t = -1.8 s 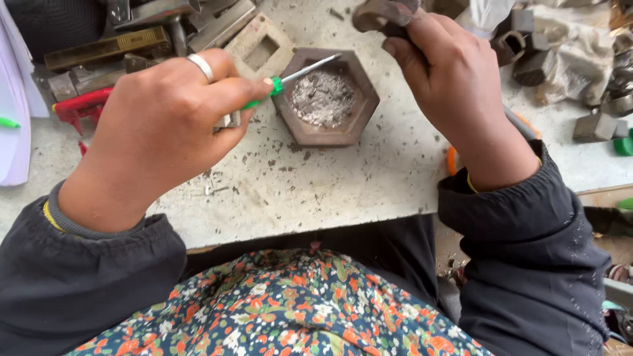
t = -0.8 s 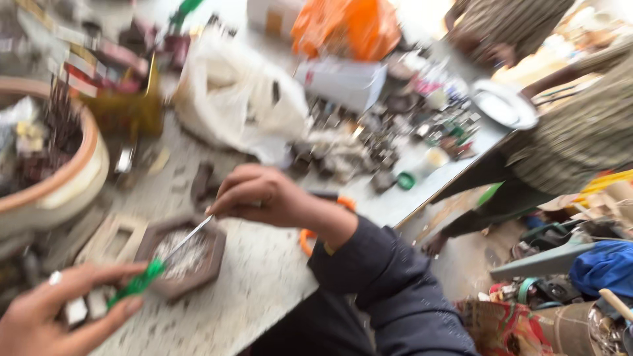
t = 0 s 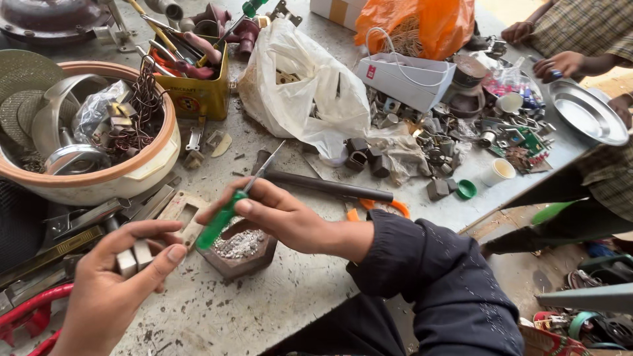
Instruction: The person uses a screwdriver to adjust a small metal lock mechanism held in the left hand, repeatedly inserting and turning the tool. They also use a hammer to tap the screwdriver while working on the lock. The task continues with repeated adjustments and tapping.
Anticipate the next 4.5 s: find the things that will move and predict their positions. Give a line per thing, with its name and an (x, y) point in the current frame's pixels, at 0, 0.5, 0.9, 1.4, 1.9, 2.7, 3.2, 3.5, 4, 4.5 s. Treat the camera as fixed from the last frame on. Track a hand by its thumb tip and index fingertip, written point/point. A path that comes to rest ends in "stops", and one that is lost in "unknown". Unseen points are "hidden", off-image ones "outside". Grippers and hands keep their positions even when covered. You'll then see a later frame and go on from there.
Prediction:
green-handled screwdriver: (237, 198) (229, 257) (231, 253) (405, 114) (237, 257) (237, 252) (237, 255) (235, 257) (224, 259) (220, 259)
small grey metal lock mechanism: (135, 258) (126, 262) (115, 265) (97, 255) (139, 243) (131, 251) (139, 256) stops
left hand: (176, 258)/(177, 235) (169, 264)/(167, 244) (159, 255)/(158, 249) (84, 224)/(99, 234) (102, 225)/(142, 203) (94, 222)/(146, 216) (106, 226)/(155, 226) (107, 226)/(155, 227) (109, 247)/(146, 235) (161, 247)/(160, 247)
right hand: (242, 208)/(217, 204) (238, 267)/(212, 268) (237, 266)/(211, 261) (422, 119)/(397, 98) (250, 261)/(223, 243) (249, 263)/(216, 241) (249, 265)/(215, 244) (247, 267)/(213, 246) (238, 272)/(206, 250) (247, 277)/(218, 252)

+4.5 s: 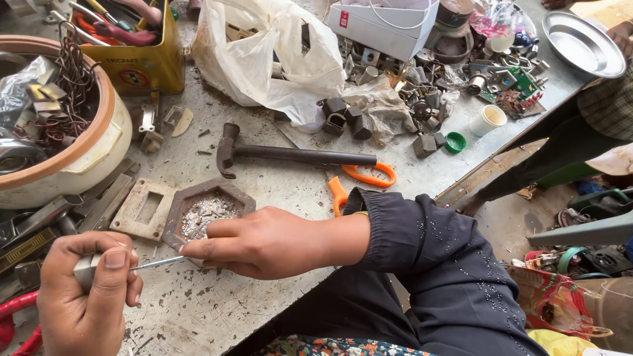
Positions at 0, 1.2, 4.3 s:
green-handled screwdriver: (186, 257) (183, 240) (209, 230)
left hand: (115, 253)/(115, 251) (356, 226)/(344, 229) (124, 262)/(111, 252)
right hand: (222, 270)/(182, 251) (202, 260)/(181, 247) (213, 239)/(191, 224)

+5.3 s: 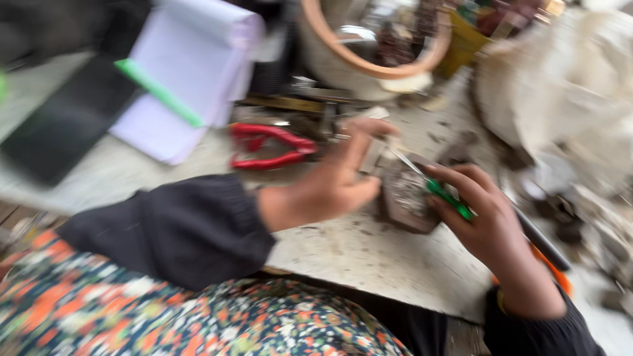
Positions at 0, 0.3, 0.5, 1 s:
small grey metal lock mechanism: (373, 154) (408, 180) stops
left hand: (374, 183)/(393, 133) (401, 216)/(427, 161) (402, 216)/(423, 158) (225, 146)/(176, 94)
right hand: (432, 201)/(430, 170) (426, 200)/(425, 168) (433, 197)/(436, 165) (489, 170)/(492, 161)

